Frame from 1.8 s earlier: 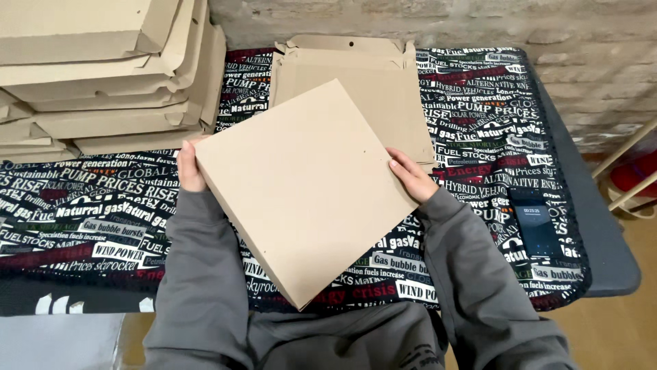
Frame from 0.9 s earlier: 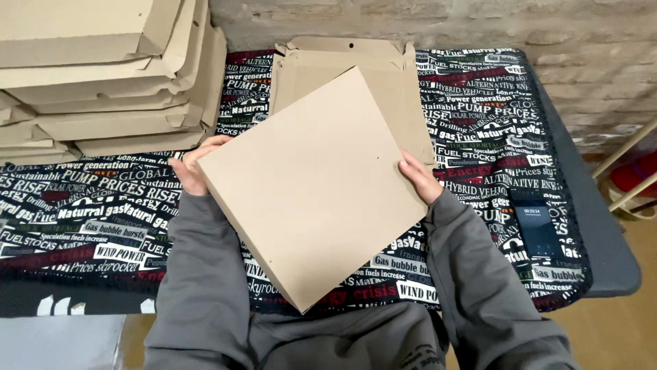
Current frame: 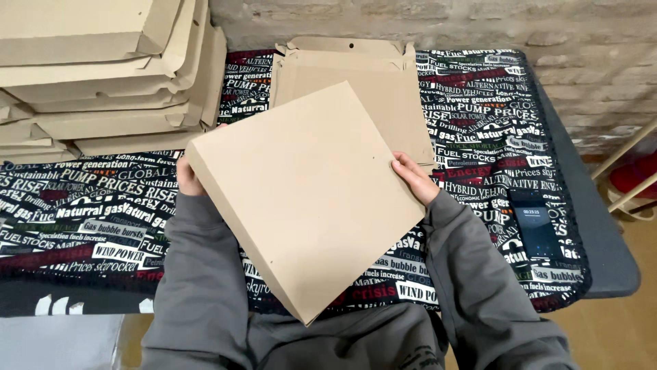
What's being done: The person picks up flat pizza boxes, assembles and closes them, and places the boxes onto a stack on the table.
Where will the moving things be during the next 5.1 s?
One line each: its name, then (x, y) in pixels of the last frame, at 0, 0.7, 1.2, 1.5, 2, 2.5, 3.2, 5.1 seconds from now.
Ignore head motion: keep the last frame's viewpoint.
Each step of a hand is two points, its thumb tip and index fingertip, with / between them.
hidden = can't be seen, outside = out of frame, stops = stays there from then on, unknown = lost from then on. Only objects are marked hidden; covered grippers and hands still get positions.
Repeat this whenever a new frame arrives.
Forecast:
closed brown cardboard pizza box: (308, 195) (311, 194) (340, 233) (341, 233) (329, 210) (359, 124) (313, 53) outside
flat brown pizza box blank with side flaps: (370, 92) (370, 92) (370, 92) (370, 92) (370, 92) (370, 92) hidden (358, 48)
left hand: (184, 148)/(221, 139) (217, 146)/(214, 128) (262, 153)/(265, 140) (261, 154)/(266, 142) (237, 146)/(241, 135) (288, 170)/(279, 141) (196, 128)/(192, 94) (157, 31)/(110, 4)
right hand: (395, 161)/(384, 155) (391, 175)/(384, 171) (411, 153)/(404, 146) (417, 151)/(410, 141) (389, 155)/(390, 146) (419, 139)/(424, 127) (442, 131)/(415, 125) (393, 173)/(392, 165)

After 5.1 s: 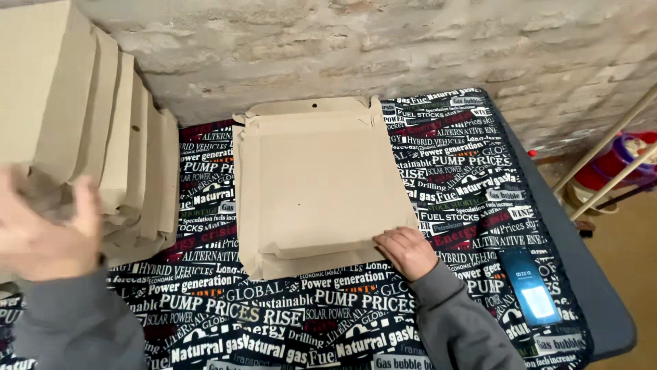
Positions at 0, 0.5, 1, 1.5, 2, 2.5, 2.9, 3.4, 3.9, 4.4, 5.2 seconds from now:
flat brown pizza box blank with side flaps: (326, 185) (336, 186) (333, 189) (323, 199) (320, 197) (329, 201) (329, 204) (364, 261) (372, 265) (369, 263) (364, 280)
left hand: (81, 173)/(9, 169) (279, 292)/(269, 248) (268, 253)/(259, 235) (273, 259)/(270, 252) (287, 258)/(285, 245) (278, 258)/(281, 246) (274, 262)/(271, 259) (257, 300)/(255, 298) (266, 297)/(265, 294) (266, 294)/(265, 292) (273, 311)/(277, 295)
right hand: (377, 247)/(375, 239) (398, 229)/(389, 226) (392, 226)/(385, 225) (384, 232)/(384, 224) (378, 234)/(384, 229) (430, 205)/(427, 203) (419, 211)/(422, 206) (458, 192)/(451, 181) (474, 197)/(468, 180) (472, 195)/(460, 185) (457, 200)/(449, 198)

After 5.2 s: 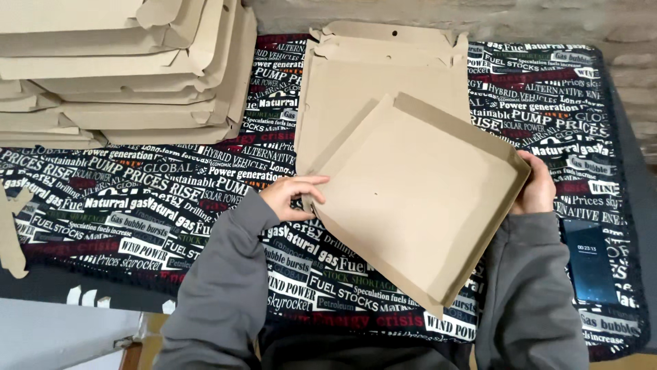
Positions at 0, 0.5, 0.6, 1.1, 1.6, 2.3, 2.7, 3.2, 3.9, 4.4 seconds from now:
flat brown pizza box blank with side flaps: (416, 197) (414, 201) (414, 201) (418, 202) (424, 205) (422, 197) (426, 189) (426, 190) (413, 160) (274, 12)
left hand: (313, 218)/(320, 204) (315, 220)/(324, 210) (317, 224)/(316, 214) (319, 231)/(320, 229) (333, 249)/(338, 240) (321, 208)/(324, 207) (337, 224)/(334, 218) (341, 231)/(342, 227) (327, 201)/(326, 203) (145, 109)/(130, 105)
right hand: (530, 158)/(521, 154) (534, 152)/(517, 158) (534, 154)/(518, 157) (526, 158)/(518, 153) (528, 158)/(520, 153) (548, 157)/(515, 156) (517, 160)/(526, 147) (515, 160)/(518, 146) (528, 150)/(513, 141) (490, 159)/(484, 154)

